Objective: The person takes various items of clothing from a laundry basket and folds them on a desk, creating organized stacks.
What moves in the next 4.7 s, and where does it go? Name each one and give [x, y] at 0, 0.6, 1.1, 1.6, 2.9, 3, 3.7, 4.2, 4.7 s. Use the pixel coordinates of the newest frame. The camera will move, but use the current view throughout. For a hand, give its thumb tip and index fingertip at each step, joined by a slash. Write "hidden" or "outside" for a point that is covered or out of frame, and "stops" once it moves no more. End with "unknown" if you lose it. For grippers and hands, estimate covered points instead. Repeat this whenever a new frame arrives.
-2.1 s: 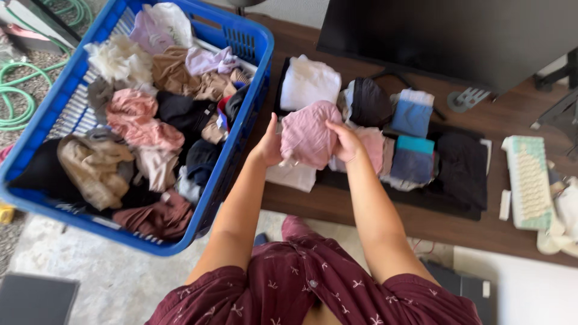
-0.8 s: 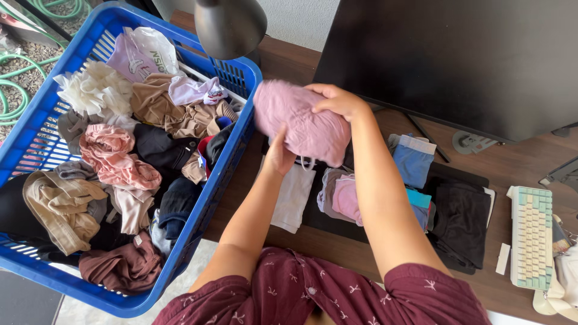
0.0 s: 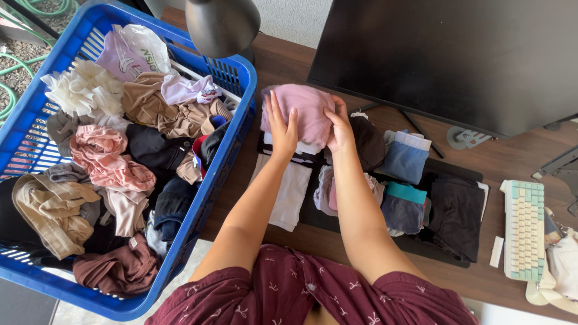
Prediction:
folded mauve-pink garment: [300, 112] [285, 113] [256, 141] stops
peach underwear: [108, 159] [108, 159] [108, 159] [111, 156] [118, 158] [137, 165] [105, 124] [98, 156] [24, 137]
left hand: [297, 110]/[275, 92] [294, 145]/[300, 111] [228, 121]/[225, 117] [139, 186]/[135, 179] [55, 125]/[67, 127] [95, 157]/[120, 156] [93, 155]/[103, 137] [18, 147]/[30, 152] outside
right hand: [326, 113]/[328, 99] [300, 122]/[304, 103] [235, 112]/[235, 100] [119, 145]/[122, 120] [161, 144]/[159, 136] [173, 120]/[179, 123] [184, 109]/[164, 78] [184, 138]/[184, 126] [119, 75]/[119, 71]

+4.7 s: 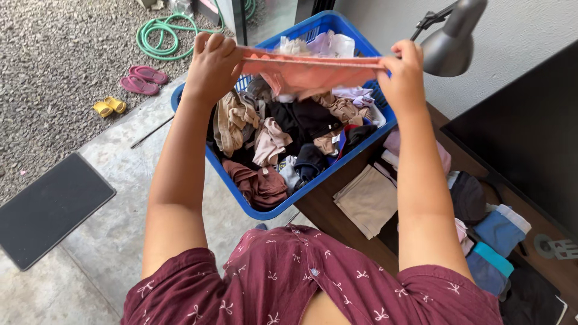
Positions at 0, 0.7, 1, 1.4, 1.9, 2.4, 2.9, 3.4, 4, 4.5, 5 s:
peach underwear: [307, 75] [290, 115] [290, 134] [286, 134] [290, 128] [322, 106] [460, 168] [527, 260] [492, 246] [444, 283] [441, 276]
left hand: [242, 64]/[238, 58] [242, 96]/[241, 89] [250, 151]/[240, 145] [279, 153]/[281, 130] [269, 128]/[269, 105] [320, 110]/[306, 85] [447, 173]/[465, 159] [503, 257]/[500, 219] [472, 222]/[465, 212] [442, 265]/[438, 250] [420, 259]/[421, 249]
right hand: [375, 68]/[381, 66] [351, 100]/[352, 98] [339, 157]/[341, 158] [295, 126]/[297, 112] [302, 123]/[305, 119] [338, 119]/[324, 111] [439, 170]/[419, 159] [520, 250]/[510, 235] [482, 261]/[502, 252] [446, 281]/[447, 263] [449, 280]/[459, 283]

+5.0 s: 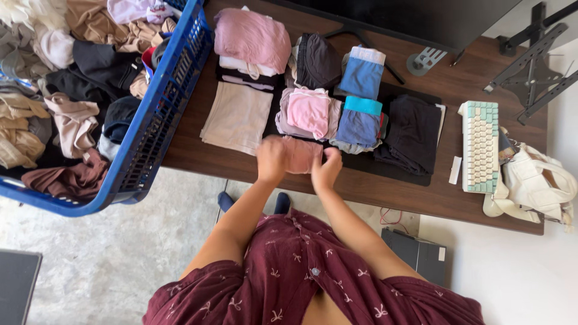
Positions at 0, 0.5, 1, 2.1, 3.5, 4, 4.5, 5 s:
peach underwear: [300, 155] [299, 164] [287, 170] hidden hidden hidden hidden hidden
small folded light pink underwear: [308, 111] [305, 120] [306, 148] hidden hidden hidden hidden hidden
black leggings: [101, 72] [101, 72] [101, 72] [101, 72] [12, 25] outside outside outside
left hand: [286, 151]/[283, 142] [293, 178]/[293, 154] [284, 148]/[287, 137] [38, 134]/[37, 131] unknown
right hand: [315, 154]/[324, 150] [308, 122]/[322, 116] [309, 145]/[308, 133] [77, 93]/[73, 74] outside outside outside outside

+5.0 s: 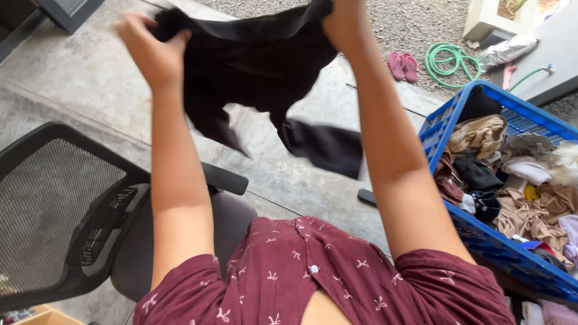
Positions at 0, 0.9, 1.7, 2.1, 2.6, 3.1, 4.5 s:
black leggings: [257, 68] [328, 77] [331, 101] [352, 91] [368, 94] [387, 126] [354, 118]
left hand: [183, 29]/[153, 26] [261, 57]/[260, 44] [355, 39]/[358, 52] [341, 77]/[335, 53] [362, 52]/[368, 41] [328, 115]/[327, 107] [322, 63]/[326, 72]
right hand: [331, 25]/[319, 3] [403, 67]/[416, 42] [361, 45]/[369, 35] [386, 51]/[396, 25] [435, 49]/[451, 33] [507, 67]/[525, 58] [407, 119]/[411, 107]

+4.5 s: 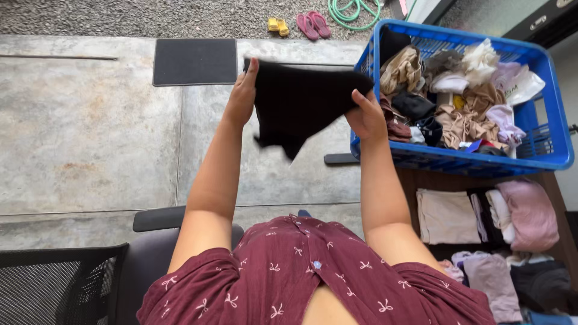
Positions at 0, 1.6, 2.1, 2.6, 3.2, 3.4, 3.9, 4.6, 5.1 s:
black leggings: [303, 101] [518, 271] [442, 260] [416, 246] [440, 262] outside outside outside outside
left hand: [252, 64]/[260, 70] outside [495, 241]/[485, 236] [432, 246]/[417, 231] [472, 258]/[473, 256] outside outside outside [505, 253]/[524, 233]
right hand: [357, 95]/[355, 81] outside [505, 312]/[509, 319] [460, 276]/[458, 288] [511, 311]/[523, 312] outside outside outside [504, 273]/[505, 274]

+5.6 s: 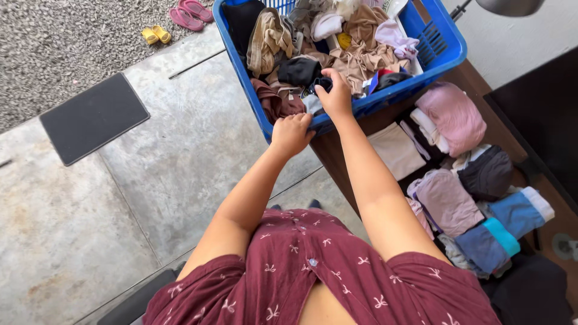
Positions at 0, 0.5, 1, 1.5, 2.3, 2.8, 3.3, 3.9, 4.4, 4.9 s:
tan garment: [363, 52] [363, 52] [364, 60] [321, 50] [447, 80] [473, 197] [454, 180] [373, 154] [375, 218] [416, 194]
left hand: [314, 133]/[309, 121] [318, 93]/[314, 87] [327, 74]/[331, 80] [304, 23]/[327, 16] [512, 71]/[527, 39] outside [493, 144]/[466, 143] [320, 89]/[326, 85] [405, 189]/[404, 186] [411, 223]/[428, 235]
right hand: [318, 88]/[325, 71] [322, 113]/[314, 103] [333, 62]/[332, 57] [337, 55]/[337, 47] [525, 84]/[548, 54] outside [551, 320]/[573, 322] outside outside [502, 254]/[531, 255]

